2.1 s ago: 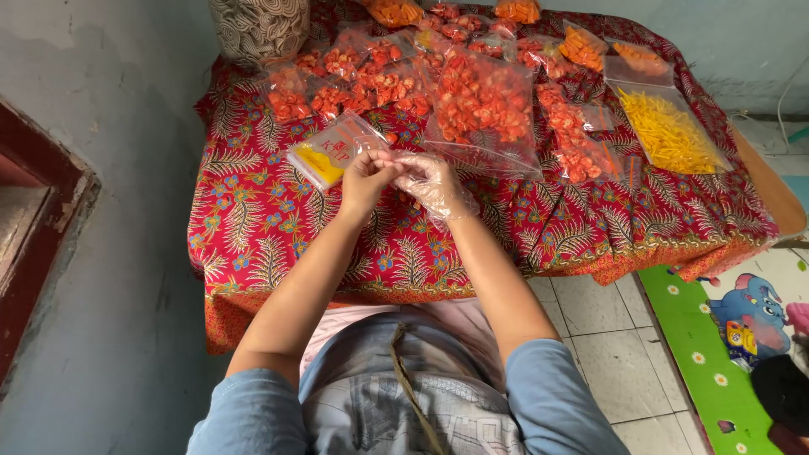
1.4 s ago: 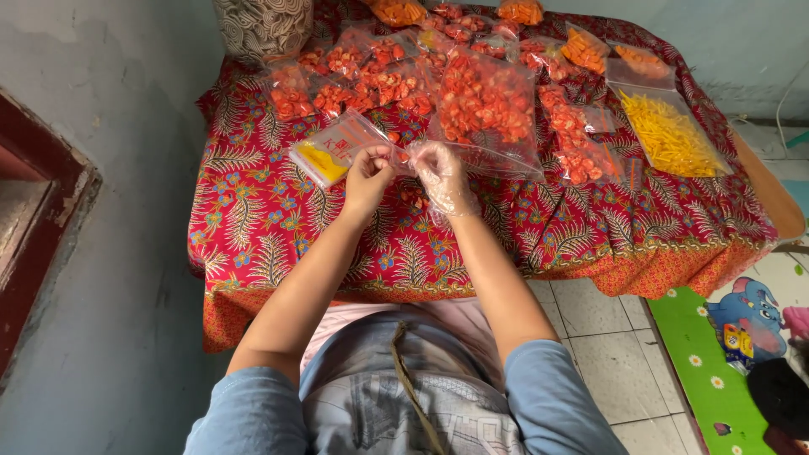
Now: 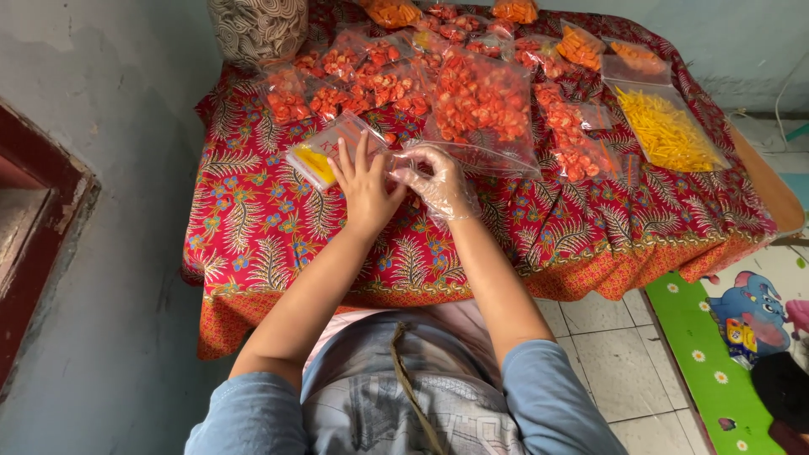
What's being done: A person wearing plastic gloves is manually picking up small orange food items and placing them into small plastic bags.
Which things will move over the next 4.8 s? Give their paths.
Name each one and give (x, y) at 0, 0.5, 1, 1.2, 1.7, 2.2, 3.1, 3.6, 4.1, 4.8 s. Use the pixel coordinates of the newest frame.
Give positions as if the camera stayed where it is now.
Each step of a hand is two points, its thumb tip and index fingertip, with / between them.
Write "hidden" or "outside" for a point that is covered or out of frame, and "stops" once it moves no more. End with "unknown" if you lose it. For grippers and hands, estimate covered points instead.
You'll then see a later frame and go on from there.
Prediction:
small clear plastic bag: (393, 167) (378, 155) (368, 153) (368, 152) (373, 154) (390, 174) (397, 167) (396, 173) (387, 178) (400, 177)
handful of red-orange snack pieces: hidden hidden hidden hidden hidden hidden (437, 158) (411, 164) (415, 164) (404, 170)
left hand: (399, 184)/(390, 158) (395, 170)/(371, 150) (399, 157)/(362, 137) (398, 152)/(363, 133) (394, 152)/(367, 140) (395, 157)/(379, 150) (420, 180)/(379, 145) (422, 192)/(385, 143) (400, 180)/(405, 133) (404, 196)/(393, 135)
right hand: (392, 172)/(399, 154) (456, 159)/(456, 150) (450, 146)/(459, 130) (449, 145)/(453, 139) (452, 144)/(455, 141) (465, 132)/(470, 129) (437, 162)/(440, 162) (413, 169)/(414, 157) (420, 167)/(418, 161) (402, 180)/(404, 166)

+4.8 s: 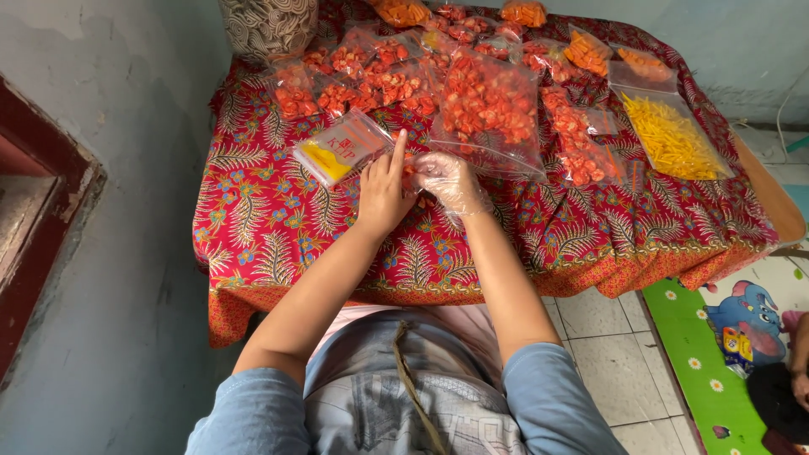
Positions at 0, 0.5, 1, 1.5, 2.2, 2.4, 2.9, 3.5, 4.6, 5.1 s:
small clear plastic bag: (407, 176) (408, 175) (405, 176) (412, 158) (419, 161) (418, 161) (418, 159) (411, 168) (395, 156) (386, 157)
left hand: (410, 195)/(402, 134) (414, 197)/(399, 133) (409, 194)/(394, 131) (413, 187)/(367, 133) (397, 180)/(401, 160) (395, 179)/(396, 171) (392, 170)/(393, 169) (429, 183)/(400, 135) (412, 178)/(389, 137) (420, 173)/(384, 132)
right hand: (409, 179)/(412, 165) (421, 165)/(422, 144) (403, 187)/(409, 177) (449, 149)/(442, 143) (440, 152)/(440, 157) (441, 153)/(438, 154) (448, 154)/(442, 156) (429, 163)/(429, 173) (456, 152)/(455, 161) (472, 162)/(483, 145)

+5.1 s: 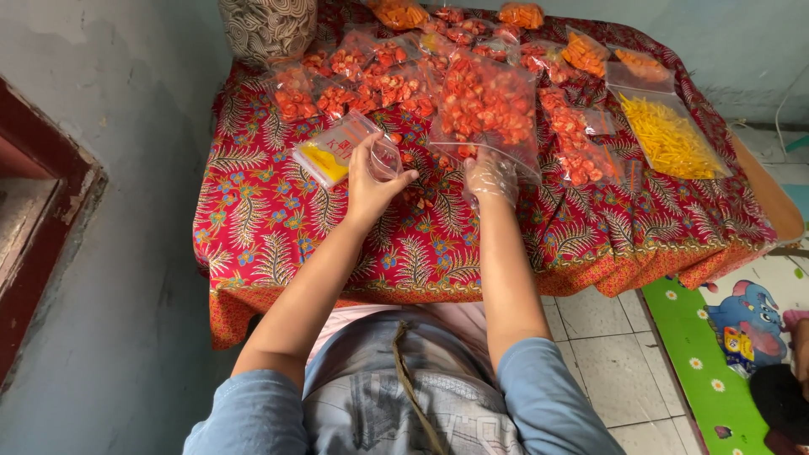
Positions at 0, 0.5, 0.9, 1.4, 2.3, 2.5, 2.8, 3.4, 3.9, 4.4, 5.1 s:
small clear plastic bag: (384, 158) (385, 158) (383, 157) (374, 153) (404, 175) (373, 154) (375, 152) (401, 176) stops
handful of red-orange snack pieces: hidden hidden hidden (465, 149) (437, 171) (444, 157) (436, 151) (415, 176) hidden hidden hidden
left hand: (418, 174)/(383, 133) (420, 174)/(383, 132) (419, 174)/(380, 132) (392, 155)/(361, 122) (413, 196)/(409, 143) (397, 158)/(347, 119) (392, 161)/(359, 121) (407, 195)/(404, 142) (406, 188)/(393, 136) stops
right hand: (471, 162)/(482, 146) (465, 156)/(474, 147) (467, 145)/(470, 147) (468, 149)/(461, 161) (439, 160)/(433, 174) (450, 153)/(437, 157) (442, 151)/(431, 144) (421, 169)/(419, 165) (462, 156)/(466, 142) (457, 146)/(458, 124) (481, 134)/(477, 128)

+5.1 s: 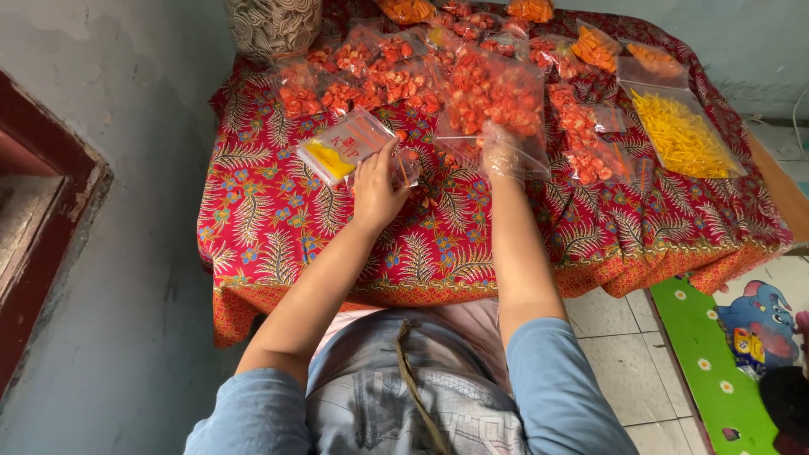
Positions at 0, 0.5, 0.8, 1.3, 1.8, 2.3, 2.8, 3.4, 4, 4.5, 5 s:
handful of red-orange snack pieces: hidden hidden hidden hidden (468, 150) (419, 178) hidden hidden hidden hidden hidden
left hand: (408, 184)/(396, 137) (408, 184)/(396, 137) (408, 185)/(396, 138) (408, 186)/(397, 139) (408, 186)/(396, 139) (414, 195)/(410, 147) (411, 186)/(401, 141) (404, 178)/(382, 136) stops
right hand: (484, 133)/(480, 126) (465, 148)/(463, 143) (462, 152)/(463, 144) (470, 142)/(467, 140) (471, 144)/(471, 136) (426, 169)/(426, 168) (467, 160)/(470, 150) (432, 156)/(482, 116) (422, 158)/(447, 117) (486, 164)/(478, 126) (466, 157)/(468, 149)

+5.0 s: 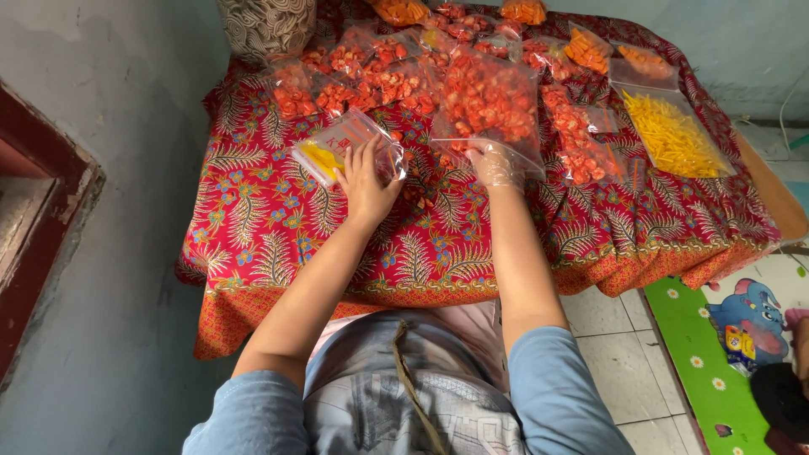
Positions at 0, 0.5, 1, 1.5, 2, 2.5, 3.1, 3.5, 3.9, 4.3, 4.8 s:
small clear plastic bag: (388, 159) (391, 162) (400, 170) (406, 175) (409, 180) (411, 180) (412, 181) (411, 180) (386, 150) (366, 147) (375, 151)
handful of red-orange snack pieces: hidden (468, 148) (445, 164) (439, 176) (431, 185) (432, 184) (436, 170) (419, 175) hidden hidden hidden
left hand: (400, 177)/(379, 135) (403, 178)/(383, 135) (410, 187)/(394, 140) (415, 193)/(403, 143) (416, 198)/(410, 146) (417, 200)/(412, 148) (417, 199)/(411, 149) (418, 198)/(410, 150) (404, 160)/(376, 120) (380, 150)/(335, 121) (393, 160)/(355, 118)
right hand: (463, 157)/(465, 149) (466, 143)/(475, 136) (449, 158)/(449, 154) (441, 167)/(440, 165) (433, 175)/(434, 172) (434, 175)/(435, 168) (441, 161)/(445, 153) (436, 166)/(432, 160) (462, 158)/(458, 160) (463, 156)/(468, 147) (466, 146)/(470, 140)

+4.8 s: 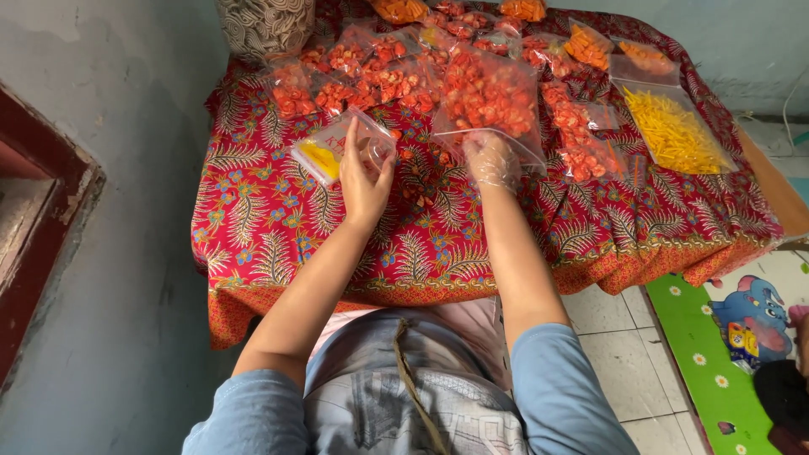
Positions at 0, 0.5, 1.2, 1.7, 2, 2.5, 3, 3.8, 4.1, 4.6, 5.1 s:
small clear plastic bag: (373, 150) (402, 170) (399, 168) (385, 155) (386, 154) (385, 154) (388, 156) (390, 156) (390, 158) (392, 161) (400, 166)
handful of red-orange snack pieces: hidden hidden hidden hidden hidden hidden hidden hidden hidden (448, 153) (412, 163)
left hand: (391, 159)/(353, 117) (405, 187)/(394, 139) (405, 181)/(396, 141) (393, 170)/(380, 131) (394, 169)/(379, 130) (396, 170)/(375, 127) (400, 173)/(379, 127) (401, 173)/(379, 127) (400, 174)/(381, 130) (400, 176)/(384, 134) (411, 178)/(391, 132)
right hand: (465, 144)/(469, 139) (437, 151)/(437, 147) (415, 163)/(406, 143) (461, 145)/(462, 161) (464, 147)/(481, 106) (480, 150)/(484, 131) (471, 147)/(478, 132) (471, 139)/(481, 126) (465, 142)/(467, 137) (449, 146)/(453, 143) (419, 163)/(422, 157)

